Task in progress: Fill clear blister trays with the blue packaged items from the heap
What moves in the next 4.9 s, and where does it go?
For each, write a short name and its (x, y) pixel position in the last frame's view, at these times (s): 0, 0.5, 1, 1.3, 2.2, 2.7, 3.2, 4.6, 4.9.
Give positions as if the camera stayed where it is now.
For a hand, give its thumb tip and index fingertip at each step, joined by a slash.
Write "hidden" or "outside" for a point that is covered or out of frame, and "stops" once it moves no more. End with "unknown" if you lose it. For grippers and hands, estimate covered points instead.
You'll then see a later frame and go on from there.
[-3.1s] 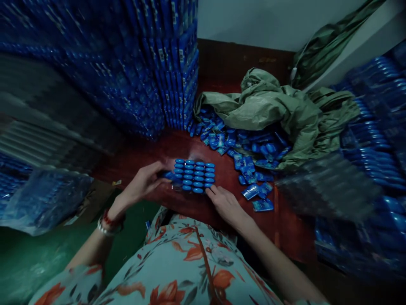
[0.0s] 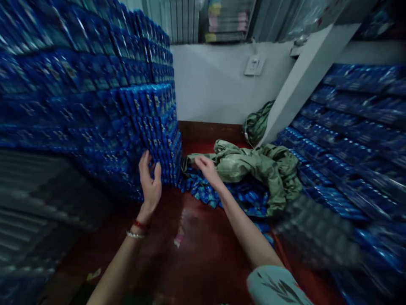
clear plastic blister tray: hidden hidden hidden hidden (351, 235) (343, 231) (343, 230) (329, 236) (321, 258)
left hand: (161, 167)/(153, 155) (210, 183)/(206, 173) (221, 182)/(215, 172) (212, 213)/(212, 201) (329, 252)/(327, 247) (314, 247)/(317, 244) (324, 225)/(315, 220) (320, 227)/(313, 220) (312, 218)/(309, 214)
right hand: (198, 159)/(193, 160) (241, 192)/(243, 185) (221, 191)/(225, 180) (216, 217)/(216, 206) (313, 267)/(315, 254) (327, 270)/(314, 257) (333, 260)/(329, 238) (311, 274)/(300, 257) outside/(353, 295)

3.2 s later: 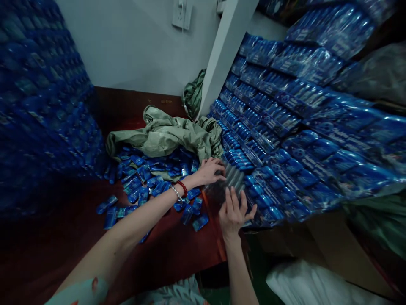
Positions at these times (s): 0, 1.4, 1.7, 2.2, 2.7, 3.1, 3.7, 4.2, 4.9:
clear plastic blister tray: (227, 186) (219, 195) (211, 217) (151, 254) (111, 278) stops
small blue packet: hidden hidden hidden (90, 270) (56, 276) (87, 283) (80, 270) (93, 259) (100, 257)
small blue packet: hidden hidden hidden hidden hidden (106, 240) (112, 252) (123, 245) (114, 250)
left hand: (227, 180)/(223, 178) (225, 182)/(222, 178) (218, 178)/(218, 175) (102, 257)/(101, 251) (90, 262)/(91, 257) (118, 266)/(123, 250) (111, 259)/(118, 246) (110, 258)/(124, 245) (118, 253)/(130, 245)
right hand: (229, 203)/(228, 189) (214, 222)/(208, 212) (231, 234)/(230, 229) (178, 244)/(172, 242) (139, 230)/(130, 228) (132, 232)/(126, 221) (148, 235)/(141, 231) (149, 239)/(150, 230) (143, 243)/(131, 242)

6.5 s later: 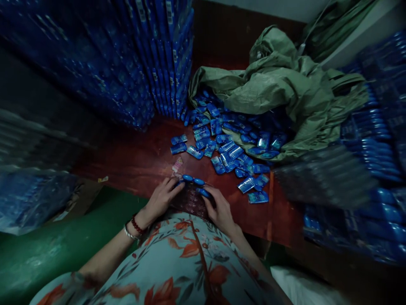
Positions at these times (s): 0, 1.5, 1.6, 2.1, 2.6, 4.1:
small blue packet: (180, 182) (187, 162) stops
small blue packet: (204, 192) (198, 165) stops
small blue packet: (178, 148) (179, 146) (177, 151) (165, 182) (178, 181) (189, 168)
small blue packet: (195, 152) (191, 152) (194, 156) (198, 192) (193, 184) (198, 173)
left hand: (175, 190)/(185, 183) (182, 150)/(185, 144) (178, 152)/(180, 146) (162, 185)/(164, 179) (171, 192)/(180, 188) (180, 180)/(191, 173)
right hand: (206, 199)/(202, 189) (197, 156)/(197, 150) (199, 158)/(199, 153) (204, 195)/(201, 189) (198, 187)/(191, 185) (211, 181)/(199, 173)

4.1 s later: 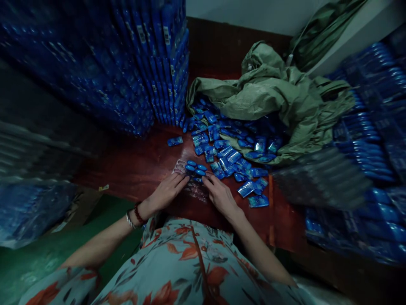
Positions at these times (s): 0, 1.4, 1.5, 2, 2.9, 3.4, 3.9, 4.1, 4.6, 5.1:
small blue packet: (175, 141) (175, 140) (175, 141) (159, 176) (181, 181) stops
small blue packet: hidden (217, 168) (218, 170) (224, 181) (195, 183) stops
small blue packet: hidden hidden hidden hidden hidden hidden hidden (196, 150) (173, 155) (176, 187)
small blue packet: hidden hidden hidden hidden hidden hidden hidden (213, 152) (222, 179) (195, 191)
left hand: (180, 186)/(191, 179) (173, 145)/(170, 138) (176, 142)/(171, 136) (156, 180)/(158, 172) (177, 191)/(186, 184) (181, 184)/(189, 180) (185, 164)/(187, 164) (200, 149)/(193, 150) (171, 156)/(170, 154) (173, 191)/(181, 185)
right hand: (211, 186)/(199, 178) (217, 175)/(217, 167) (219, 172)/(222, 167) (225, 185)/(229, 177) (202, 187)/(193, 183) (194, 188)/(189, 185) (202, 179)/(198, 173) (211, 156)/(211, 145) (222, 177)/(221, 171) (203, 194)/(192, 188)

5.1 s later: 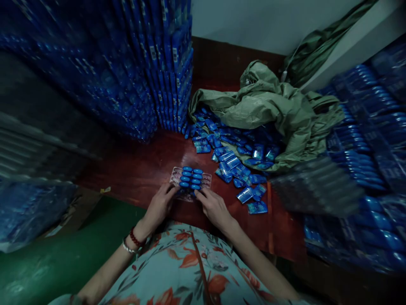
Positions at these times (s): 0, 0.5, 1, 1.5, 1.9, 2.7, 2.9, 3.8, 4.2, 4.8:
small blue packet: hidden hidden (203, 146) (200, 151) (160, 179) (184, 198) (183, 196) stops
small blue packet: hidden hidden (221, 171) (218, 195) (200, 199) (194, 198) stops
small blue packet: hidden hidden hidden hidden (200, 142) (200, 142) (200, 142) (201, 142) (170, 158) (176, 168)
small blue packet: hidden hidden hidden (216, 179) (216, 179) (216, 179) (216, 179) (216, 181) (216, 173) (220, 169)
left hand: (174, 195)/(182, 189) (184, 197)/(190, 195) (197, 152)/(197, 153) (197, 155)/(202, 147) (158, 179)/(157, 175) (179, 203)/(189, 198) (180, 203)/(188, 200) (201, 147)/(205, 144) (169, 158)/(169, 151) (171, 170)/(177, 169)
right hand: (203, 198)/(192, 193) (196, 197)/(189, 189) (220, 173)/(223, 166) (221, 197)/(219, 193) (206, 202)/(198, 196) (197, 203)/(190, 198) (198, 203)/(189, 195) (216, 186)/(217, 174) (220, 186)/(215, 172) (222, 175)/(219, 165)

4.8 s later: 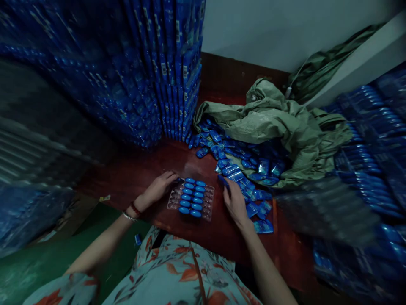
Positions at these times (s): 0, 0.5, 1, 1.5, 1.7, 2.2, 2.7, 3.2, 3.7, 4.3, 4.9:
small blue packet: (223, 183) (211, 190) stops
small blue packet: (202, 152) (202, 152) (202, 152) (203, 152) (182, 162) (167, 189) (177, 186) (178, 184) stops
small blue packet: hidden hidden hidden hidden (219, 174) (220, 178) (227, 198) (213, 196) (210, 191) stops
small blue packet: hidden hidden hidden hidden hidden (213, 173) (213, 173) (213, 173) (213, 173) (192, 172) (169, 171)
small blue packet: hidden hidden hidden hidden hidden hidden (226, 181) (226, 181) (226, 181) (224, 183) (229, 202)
left hand: (174, 181)/(180, 180) (176, 182)/(182, 184) (181, 180)/(186, 174) (200, 155)/(200, 150) (180, 163)/(182, 161) (165, 191)/(166, 184) (172, 192)/(180, 191) (170, 187)/(181, 186) (175, 187)/(185, 185) unknown
right hand: (226, 189)/(223, 178) (220, 196)/(210, 186) (215, 189)/(209, 180) (220, 177)/(213, 165) (222, 189)/(212, 175) (223, 182)/(214, 178) (234, 202)/(233, 196) (222, 205)/(213, 194) (216, 198)/(205, 190) (228, 187)/(219, 181) (230, 204)/(229, 196)

